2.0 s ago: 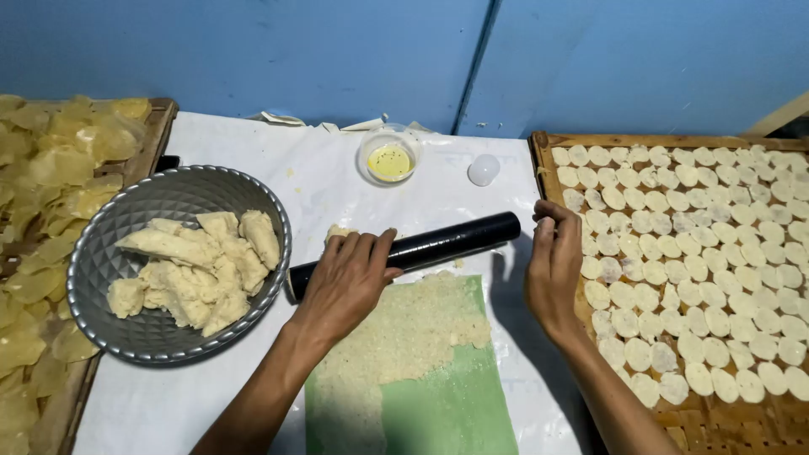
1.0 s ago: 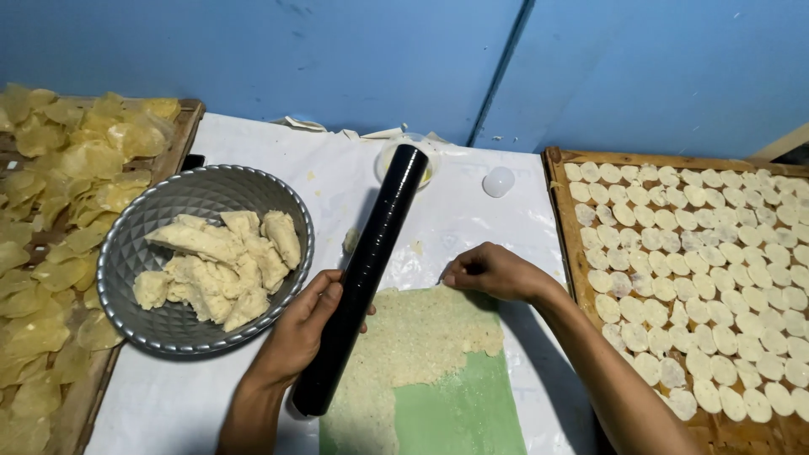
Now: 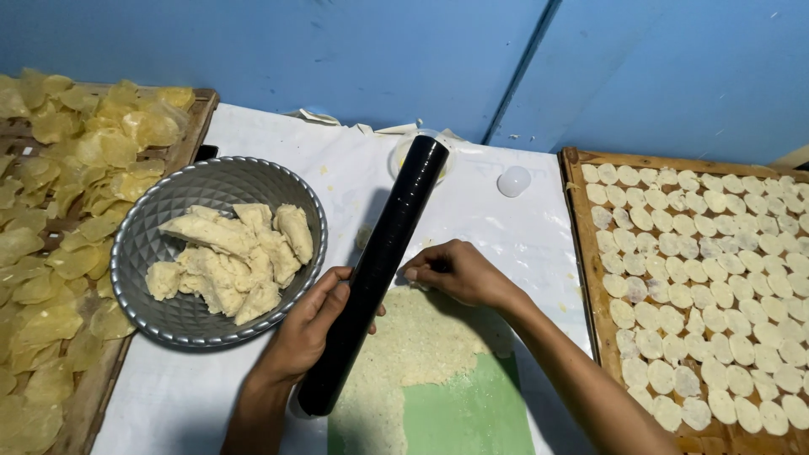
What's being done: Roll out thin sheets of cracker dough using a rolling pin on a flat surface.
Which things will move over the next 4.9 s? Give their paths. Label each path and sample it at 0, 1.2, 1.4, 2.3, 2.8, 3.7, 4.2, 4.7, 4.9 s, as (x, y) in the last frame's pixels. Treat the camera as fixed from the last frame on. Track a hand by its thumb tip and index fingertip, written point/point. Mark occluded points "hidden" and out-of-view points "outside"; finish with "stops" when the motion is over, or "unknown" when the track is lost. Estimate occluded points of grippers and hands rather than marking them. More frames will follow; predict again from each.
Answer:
black rolling pin: (374, 276) (382, 279) (381, 279) (368, 272) (356, 259) (366, 271) (366, 275) (396, 285) (418, 296)
small dough lump: (363, 236) (363, 236) (363, 236) (374, 238) (380, 239) hidden hidden hidden (392, 249)
left hand: (346, 289)/(364, 281) (350, 293)/(369, 287) (351, 293)/(371, 286) (334, 290)/(355, 279) (318, 284)/(363, 269) (329, 291)/(361, 288) (331, 289)/(360, 288) (365, 300)/(386, 292) (399, 319)/(407, 296)
right hand: (409, 275)/(401, 273) (502, 316)/(502, 306) (500, 319)/(501, 311) (459, 241)/(440, 221) (373, 260)/(380, 220) (405, 251)/(403, 242) (482, 261)/(486, 255) (523, 351)/(506, 312) (525, 353)/(503, 320)

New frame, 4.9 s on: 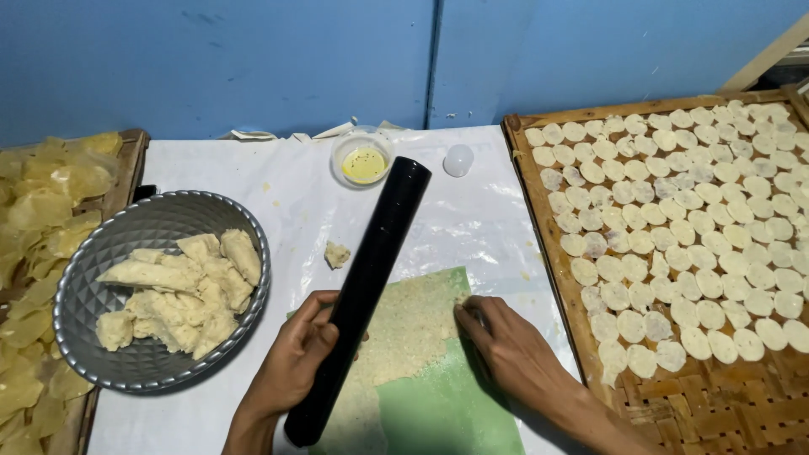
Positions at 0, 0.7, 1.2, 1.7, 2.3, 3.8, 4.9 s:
black rolling pin: (358, 301) (405, 325) (410, 328) (398, 308) (402, 340) (411, 370) (386, 347)
left hand: (338, 329)/(350, 303) (401, 351)/(415, 299) (403, 348)/(424, 308) (400, 308)/(387, 263) (412, 357)/(407, 315) (431, 400)/(415, 353) (422, 352)/(382, 300)
right hand: (488, 333)/(460, 305) (495, 353)/(485, 317) (477, 307)/(473, 260) (450, 254)/(447, 216) (471, 303)/(465, 257) (495, 366)/(502, 307) (453, 325)/(447, 271)

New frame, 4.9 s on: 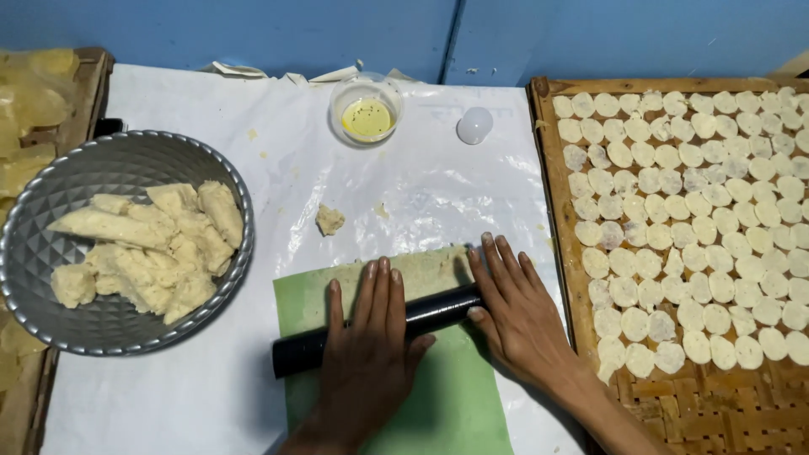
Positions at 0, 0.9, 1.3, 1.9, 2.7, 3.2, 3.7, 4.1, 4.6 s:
black rolling pin: (397, 325) (387, 264) (392, 250) (392, 228) (384, 219) (391, 219) (412, 202) (389, 254) (310, 291)
thin dough scrap: hidden hidden hidden (459, 236) (467, 222) (443, 230) (513, 248) (500, 272) (507, 270)
left hand: (436, 335)/(397, 274) (435, 264)/(394, 207) (381, 269)/(370, 228) (369, 230)/(360, 222) (369, 244)/(355, 213) (373, 247)/(358, 212) (391, 237)/(368, 203) (367, 342)/(340, 295) (331, 364)/(307, 355)
right hand: (469, 307)/(470, 250) (439, 192)/(446, 147) (483, 142)/(466, 131) (494, 226)/(509, 227) (474, 225)/(475, 213) (441, 234)/(443, 231) (509, 240)/(511, 232) (504, 262)/(500, 265) (513, 262)/(507, 260)

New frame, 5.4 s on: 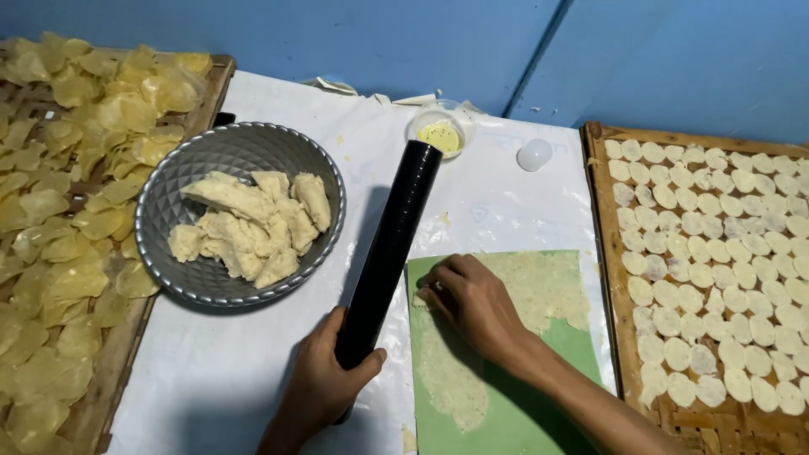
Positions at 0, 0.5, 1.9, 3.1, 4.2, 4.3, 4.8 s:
black rolling pin: (379, 272) (411, 278) (425, 278) (375, 223) stops
small dough lump: (404, 213) (404, 213) (404, 213) (400, 217) (410, 216) (408, 216) (422, 205)
left hand: (381, 353)/(357, 342) (387, 331)/(365, 296) (409, 261)/(388, 221) (374, 250)/(382, 251) (382, 246)/(381, 267) stops
right hand: (420, 291)/(425, 287) (453, 311)/(441, 286) (436, 244)/(440, 212) (414, 228)/(407, 216) (420, 243)/(418, 218) (427, 219)/(416, 217) (464, 213)/(453, 185)

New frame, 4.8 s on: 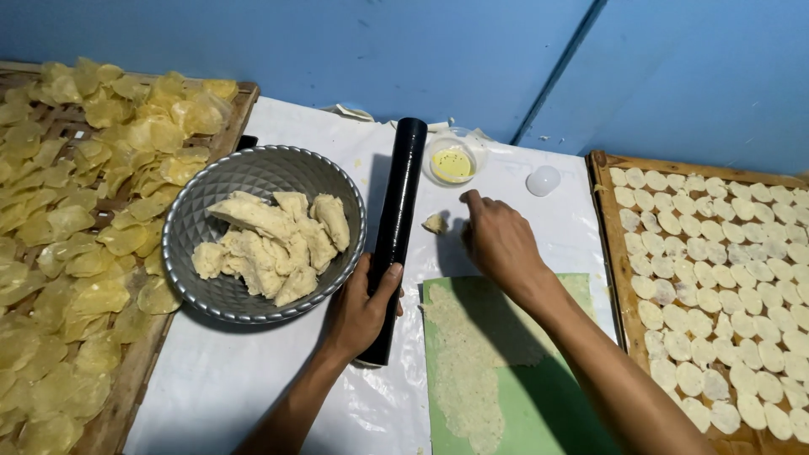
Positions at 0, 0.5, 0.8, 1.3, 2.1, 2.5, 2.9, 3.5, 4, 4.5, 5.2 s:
black rolling pin: (393, 239) (396, 235) (396, 235) (457, 265) (451, 302) (450, 290) (454, 311) (456, 278) (457, 290) (448, 260) (446, 211)
left hand: (401, 263)/(399, 279) (400, 264)/(399, 261) (400, 266)/(398, 264) (425, 304)/(422, 263) (437, 328)/(432, 277) (438, 286)/(416, 234) (426, 329)/(420, 298) (440, 280)/(416, 244) (444, 319)/(415, 264) (421, 286)/(404, 248) (421, 272)/(405, 248)
right hand: (476, 230)/(466, 203) (451, 307)/(448, 291) (445, 340)/(432, 301) (458, 357)/(440, 316) (471, 305)/(470, 259) (458, 274)/(460, 229) (471, 322)/(474, 266) (460, 259)/(458, 232) (462, 284)/(472, 238) (463, 206)/(478, 176) (448, 251)/(436, 239)

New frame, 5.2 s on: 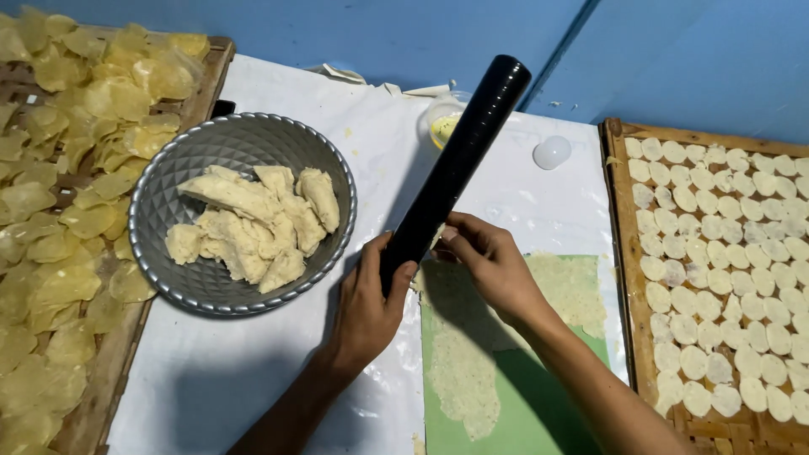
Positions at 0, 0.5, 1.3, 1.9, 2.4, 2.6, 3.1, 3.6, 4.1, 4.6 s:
black rolling pin: (439, 190) (435, 188) (471, 294) (474, 283) (474, 273) (465, 252) (460, 226) (467, 194) stops
left hand: (410, 259)/(393, 231) (411, 262)/(382, 228) (432, 321)/(435, 285) (447, 325)/(422, 266) (444, 309)/(419, 248) (442, 254)/(406, 208) (418, 252)/(405, 212) (411, 248)/(384, 225) stops
right hand: (441, 234)/(428, 220) (462, 286)/(460, 276) (498, 302)/(495, 259) (486, 304)/(498, 247) (484, 282)/(496, 227) (475, 234)/(481, 188) (478, 166)/(487, 133) (486, 256)/(485, 252) (480, 244)/(474, 255) (439, 247)/(444, 263)

